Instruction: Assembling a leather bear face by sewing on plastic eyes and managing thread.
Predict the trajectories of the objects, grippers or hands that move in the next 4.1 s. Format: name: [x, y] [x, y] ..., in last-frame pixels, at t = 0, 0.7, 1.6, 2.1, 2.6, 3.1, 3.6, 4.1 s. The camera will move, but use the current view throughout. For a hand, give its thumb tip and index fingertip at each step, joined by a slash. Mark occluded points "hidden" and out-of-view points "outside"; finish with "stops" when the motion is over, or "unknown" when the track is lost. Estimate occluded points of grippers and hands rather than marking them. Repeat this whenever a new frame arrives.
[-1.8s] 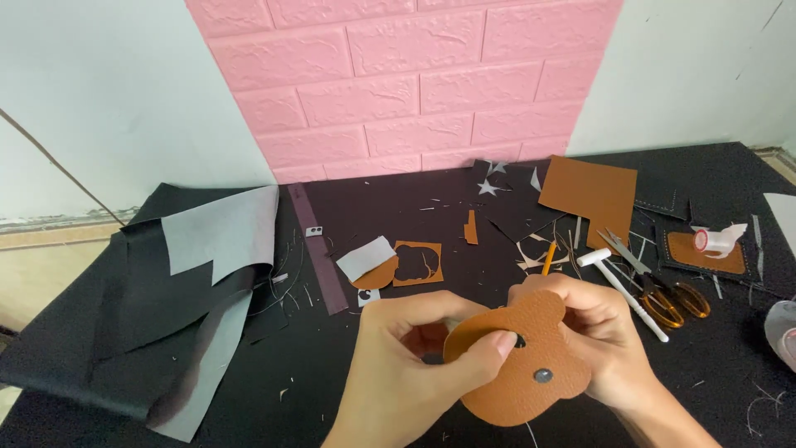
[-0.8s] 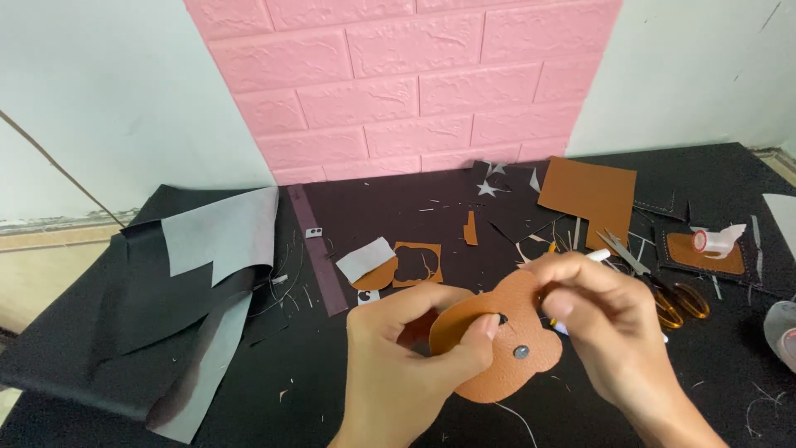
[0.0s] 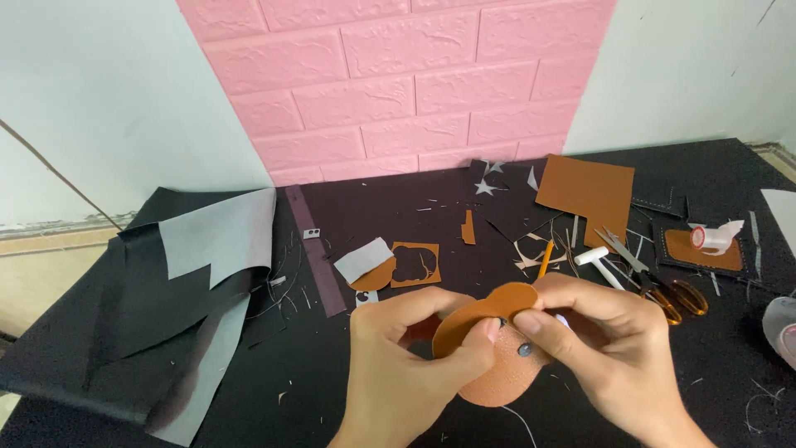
brown leather bear face with plastic eyes: [498, 345] [493, 329] [471, 286] [423, 257] [451, 277] [487, 311] stops
sewing needle with white thread: [520, 421] [515, 409] [576, 290] [590, 312] [599, 328] [519, 335] [523, 336] [526, 339]
left hand: [488, 328]/[494, 325] [486, 311]/[488, 319] [457, 270]/[442, 305] [410, 246]/[389, 276] [437, 262]/[442, 261] [477, 299]/[483, 305] [476, 298]/[484, 300] [486, 309]/[479, 321]
right hand: [525, 321]/[516, 324] [528, 305]/[528, 304] [773, 305]/[684, 310] unknown

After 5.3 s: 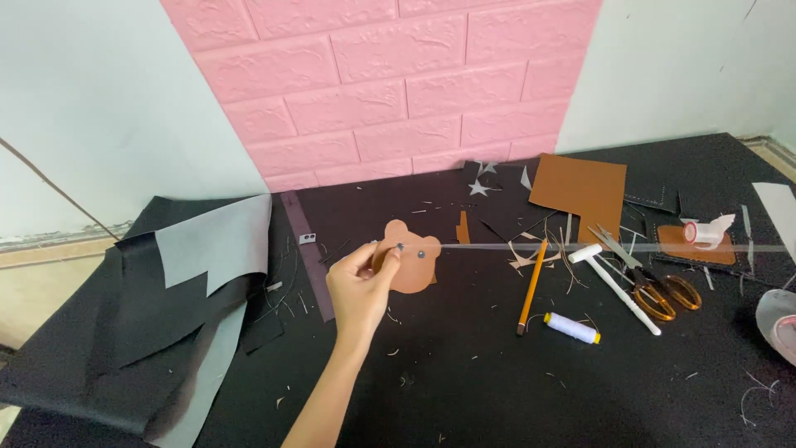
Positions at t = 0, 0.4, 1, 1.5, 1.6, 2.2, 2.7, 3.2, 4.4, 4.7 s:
brown leather bear face with plastic eyes: [409, 259] [476, 301] [500, 357] [499, 357] [494, 343] [479, 358] [489, 358] [488, 356] [491, 349] [499, 346]
sewing needle with white thread: hidden hidden [541, 382] [538, 382] [530, 362] [513, 357] [522, 356] [522, 355] [512, 348] [510, 343]
left hand: [398, 252]/[393, 276] [456, 288]/[435, 320] [494, 347]/[474, 359] [491, 339]/[492, 345] [484, 331]/[483, 346] [488, 342]/[485, 354] [491, 349]/[490, 356] [487, 349]/[489, 354] [484, 336]/[491, 345] [485, 327]/[489, 351]

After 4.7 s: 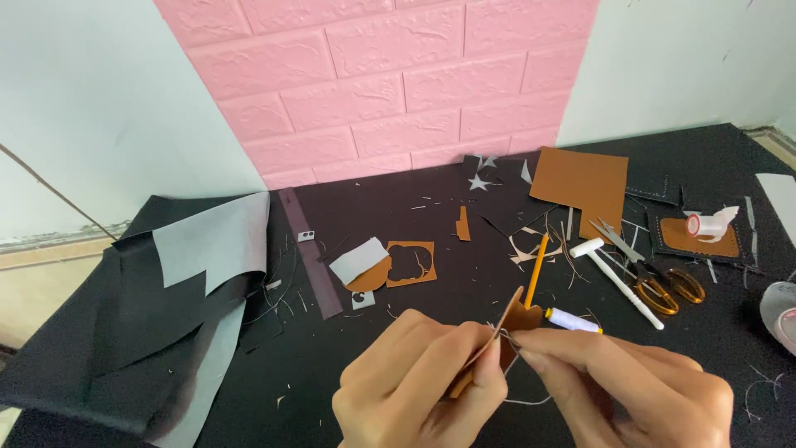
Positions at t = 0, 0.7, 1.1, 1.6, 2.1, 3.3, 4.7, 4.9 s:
brown leather bear face with plastic eyes: [498, 345] [505, 333] [497, 346] [509, 361] [506, 357] [500, 364] [519, 347] [526, 349]
sewing needle with white thread: [510, 341] [508, 338] [521, 366] [533, 384] [528, 379] [527, 370] [530, 431] [528, 436]
left hand: [483, 326]/[488, 350] [488, 318]/[486, 349] [484, 320]/[492, 327] [499, 339]/[496, 351] [497, 343]/[498, 348] [497, 345]/[504, 346] [506, 343]/[501, 360] [499, 358]/[506, 366]
right hand: [525, 338]/[523, 347] [532, 318]/[514, 338] [667, 293]/[613, 259] [518, 333]/[500, 335] [518, 330]/[509, 340] [526, 377]/[525, 354] [557, 339]/[534, 366] [585, 348]/[536, 375]

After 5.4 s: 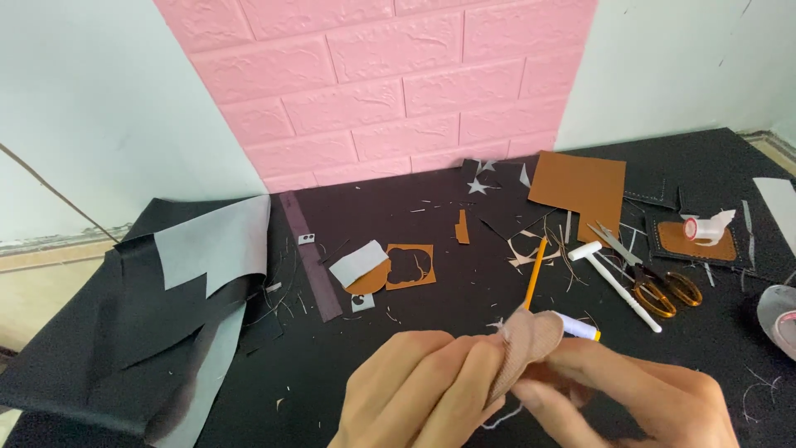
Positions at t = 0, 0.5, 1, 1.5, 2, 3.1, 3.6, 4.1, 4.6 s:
brown leather bear face with plastic eyes: [525, 348] [536, 370] [538, 390] [560, 409] [539, 380] [527, 396] [529, 385] [507, 342] [513, 337]
sewing needle with white thread: [504, 414] [524, 430] [519, 345] [540, 376] [537, 327] [639, 285] [637, 285] [615, 280] hidden
left hand: [502, 357]/[496, 355] [506, 363]/[507, 362] [547, 376]/[522, 377] [544, 377]/[519, 404] [534, 361]/[520, 375] [515, 376]/[505, 398] [518, 364]/[503, 394] [496, 324]/[483, 343] [499, 329]/[500, 330]
right hand: [523, 378]/[524, 373] [548, 361]/[551, 385] [618, 356]/[578, 342] [562, 382]/[556, 397] [546, 290]/[540, 308] [735, 170]/[731, 174] [723, 178]/[715, 185] [648, 190]/[644, 196] [529, 301]/[520, 314]

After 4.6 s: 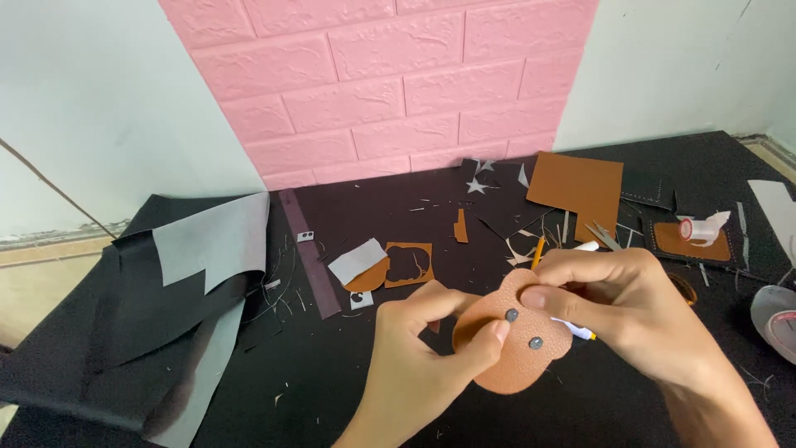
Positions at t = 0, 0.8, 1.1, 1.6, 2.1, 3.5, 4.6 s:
brown leather bear face with plastic eyes: [511, 333] [500, 325] [500, 323] [493, 320] [492, 331] [521, 404] [512, 415]
sewing needle with white thread: hidden hidden hidden hidden [509, 371] [563, 360] [566, 371]
left hand: [497, 325]/[498, 327] [491, 310]/[454, 346] [493, 312]/[469, 341] [491, 311]/[467, 335] [485, 319]/[491, 314] [515, 404]/[497, 415] [515, 390]/[540, 410]
right hand: [527, 298]/[518, 311] [517, 291]/[513, 315] [515, 293]/[505, 310] [514, 297]/[511, 322] [540, 321]/[524, 324] outside/[571, 438] outside/[567, 433]

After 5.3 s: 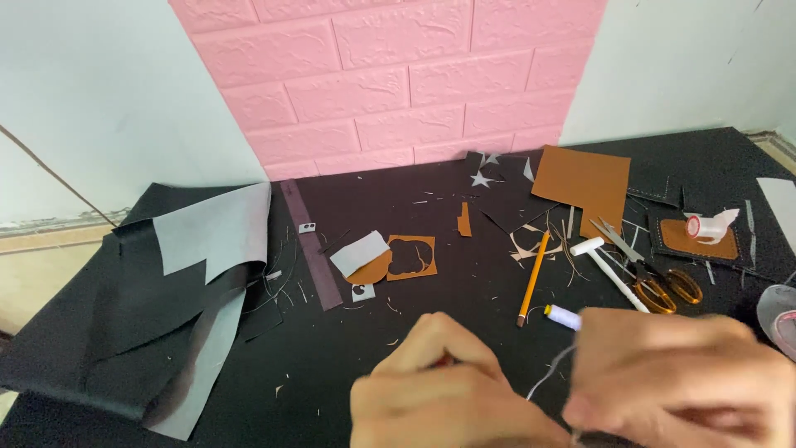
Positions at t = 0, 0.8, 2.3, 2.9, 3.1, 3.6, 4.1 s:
brown leather bear face with plastic eyes: [518, 406] [517, 395] [529, 384] [531, 385] [534, 393] stops
left hand: [484, 386]/[508, 430] [519, 394]/[521, 387] [527, 373]/[517, 387] [537, 380]/[517, 397] [543, 389]/[536, 391] [545, 397]/[531, 404] [545, 397]/[533, 403]
right hand: [610, 421]/[574, 418] [555, 374]/[539, 372] [559, 365]/[559, 350] [576, 376]/[564, 360] [562, 380]/[565, 369] [543, 407]/[547, 399] [555, 408]/[546, 386]

